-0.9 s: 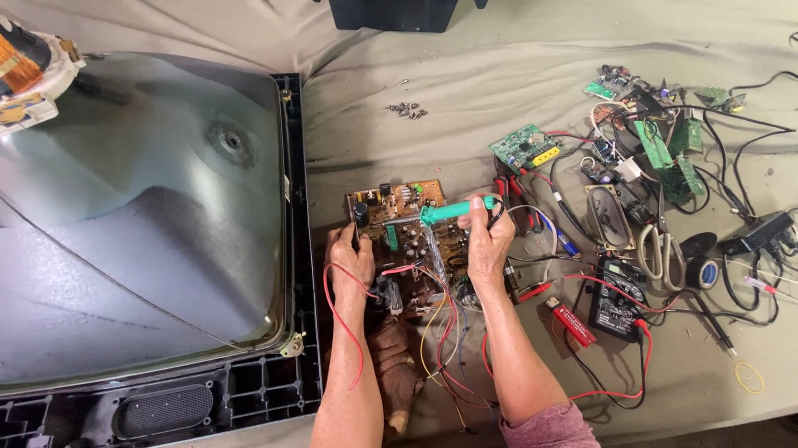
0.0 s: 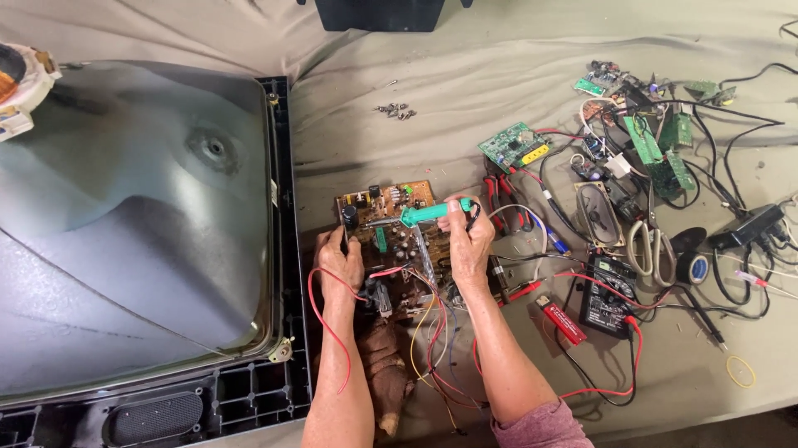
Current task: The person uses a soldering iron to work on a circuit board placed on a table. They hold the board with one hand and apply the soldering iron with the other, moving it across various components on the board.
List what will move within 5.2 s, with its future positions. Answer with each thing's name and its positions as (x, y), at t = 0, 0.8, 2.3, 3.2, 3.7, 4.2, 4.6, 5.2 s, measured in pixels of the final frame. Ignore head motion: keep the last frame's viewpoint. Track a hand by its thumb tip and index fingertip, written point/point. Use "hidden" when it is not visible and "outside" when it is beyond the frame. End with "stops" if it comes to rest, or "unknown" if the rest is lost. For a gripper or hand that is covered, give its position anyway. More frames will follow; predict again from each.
left hand: (351, 240)/(346, 228) (331, 233)/(344, 230) (323, 227)/(341, 228) (336, 231)/(344, 233) (336, 231)/(344, 233) (336, 231)/(344, 233) (336, 231)/(344, 233) (352, 231)/(344, 230)
right hand: (455, 203)/(446, 206) (462, 201)/(454, 204) (442, 190)/(434, 198) (459, 193)/(449, 198) (461, 196)/(453, 200) (462, 196)/(454, 201) (468, 195)/(459, 200) (471, 196)/(462, 201)

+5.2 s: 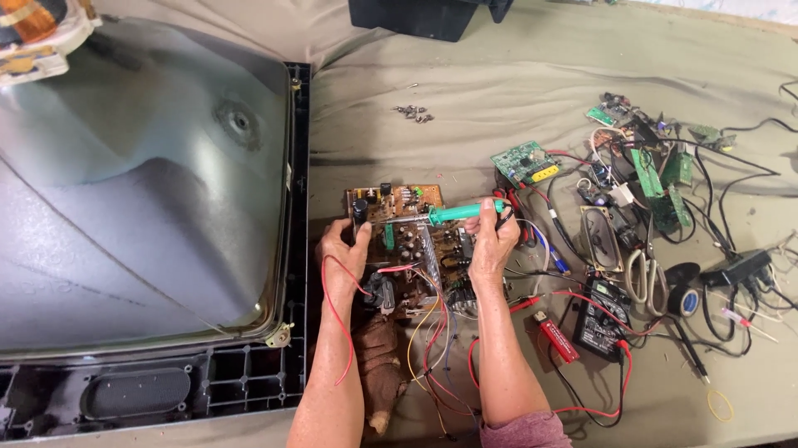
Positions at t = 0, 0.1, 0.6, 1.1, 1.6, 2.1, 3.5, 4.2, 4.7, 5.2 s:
green-handled soldering iron: (446, 214) (455, 213) (462, 210) (457, 211) (456, 211) (456, 211) (447, 215) stops
right hand: (488, 205)/(478, 210) (498, 206)/(487, 211) (503, 205)/(495, 206) (493, 206)/(487, 206) (493, 206)/(486, 206) (493, 206)/(487, 207) (483, 209)/(478, 210) stops

